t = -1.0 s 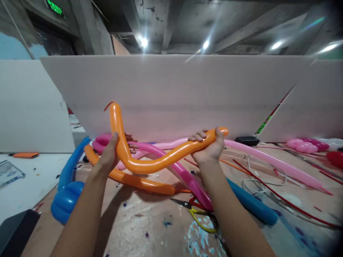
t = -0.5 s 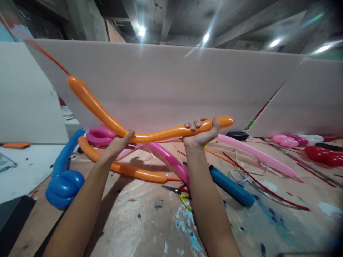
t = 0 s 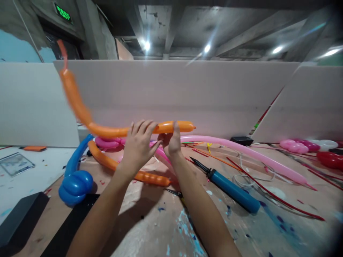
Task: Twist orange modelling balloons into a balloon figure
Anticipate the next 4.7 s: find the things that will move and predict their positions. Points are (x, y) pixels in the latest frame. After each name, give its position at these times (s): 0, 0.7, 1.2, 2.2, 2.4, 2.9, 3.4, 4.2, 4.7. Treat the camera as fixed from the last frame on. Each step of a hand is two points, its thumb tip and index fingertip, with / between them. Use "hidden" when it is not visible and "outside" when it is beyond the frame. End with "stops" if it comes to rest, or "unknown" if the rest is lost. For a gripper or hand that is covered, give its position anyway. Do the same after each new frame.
long orange modelling balloon: (119, 132) (108, 172) (107, 180) (106, 179) (106, 173) (109, 172) (127, 173) (102, 172) (101, 172)
left hand: (162, 143)/(160, 128) (157, 148)/(154, 140) (162, 155)/(157, 152) (160, 155)/(155, 145) (155, 151)/(152, 143) (156, 149)/(151, 148) (156, 147)/(153, 161) (154, 146)/(148, 136) (150, 146)/(145, 135)
right hand: (175, 121)/(165, 129) (181, 122)/(173, 127) (178, 125)/(178, 137) (184, 121)/(183, 131) (186, 120)/(182, 127) (156, 141)/(159, 143) (157, 155)/(154, 143) (164, 131)/(165, 130) (165, 131)/(165, 127)

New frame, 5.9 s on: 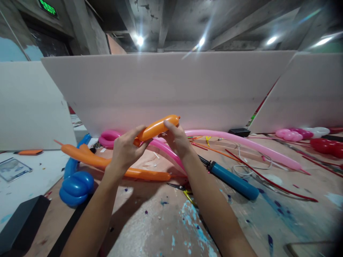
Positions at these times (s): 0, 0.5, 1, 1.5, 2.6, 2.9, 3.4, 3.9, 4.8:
long orange modelling balloon: (106, 164) (105, 159) (107, 157) (108, 160) (146, 104) (142, 107) (133, 117) (157, 131) (159, 140)
left hand: (150, 139)/(146, 127) (142, 135)/(147, 127) (147, 137)/(145, 125) (147, 140)/(150, 126) (142, 130)/(133, 117) (136, 127)/(134, 130) (148, 137)/(148, 130) (149, 145)/(148, 139) (150, 167)/(165, 166)
right hand: (165, 121)/(165, 121) (172, 117)/(164, 122) (165, 122)/(176, 109) (167, 121)/(168, 119) (154, 135)/(154, 120) (153, 140)/(154, 128) (149, 143)/(145, 131) (146, 137)/(151, 136) (151, 154)/(153, 147)

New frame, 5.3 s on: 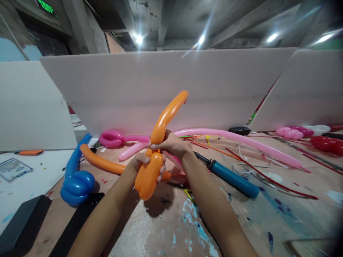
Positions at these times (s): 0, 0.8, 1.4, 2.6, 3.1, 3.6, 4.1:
long orange modelling balloon: (157, 137) (155, 132) (159, 127) (160, 132) (165, 136) (166, 135) (162, 132)
left hand: (151, 161)/(162, 161) (158, 162)/(166, 156) (163, 155)/(164, 152) (167, 153)/(162, 126) (166, 161)/(163, 128) (168, 162)/(174, 137) (164, 163)/(164, 133)
right hand: (149, 146)/(150, 137) (148, 140)/(151, 138) (154, 133)/(154, 129) (163, 124)/(160, 122) (169, 124)/(164, 122) (162, 127)/(162, 120) (171, 123)/(163, 118)

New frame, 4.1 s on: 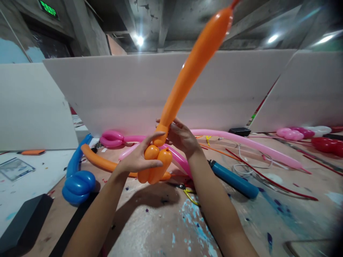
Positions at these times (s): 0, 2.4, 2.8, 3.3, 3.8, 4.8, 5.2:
long orange modelling balloon: (161, 133) (146, 157) (149, 152) (167, 131) (149, 128) (147, 143) (147, 146)
left hand: (164, 164)/(163, 134) (145, 163)/(149, 148) (144, 154)/(149, 149) (158, 146)/(160, 142) (146, 134)/(148, 130) (147, 133)/(145, 127) (147, 132)/(149, 130)
right hand: (170, 124)/(163, 119) (150, 152)/(152, 154) (154, 147)/(155, 150) (169, 123)/(168, 125) (153, 133)/(149, 133) (151, 136)/(147, 135) (150, 137)/(145, 135)

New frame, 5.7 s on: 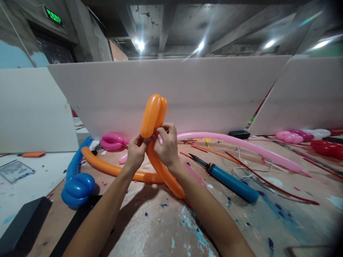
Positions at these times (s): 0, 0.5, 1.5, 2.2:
left hand: (151, 138)/(152, 133) (147, 139)/(147, 136) (149, 139)/(150, 136) (149, 143)/(149, 140)
right hand: (156, 134)/(153, 133) (150, 136)/(148, 135) (152, 137)/(149, 137) (149, 140)/(150, 136)

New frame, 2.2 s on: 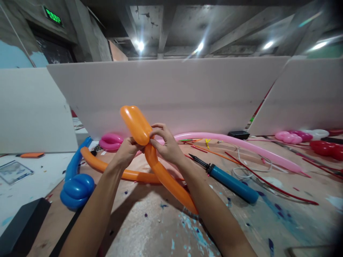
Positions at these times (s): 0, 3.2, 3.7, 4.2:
long orange modelling balloon: (151, 153) (157, 152) (162, 151) (164, 152)

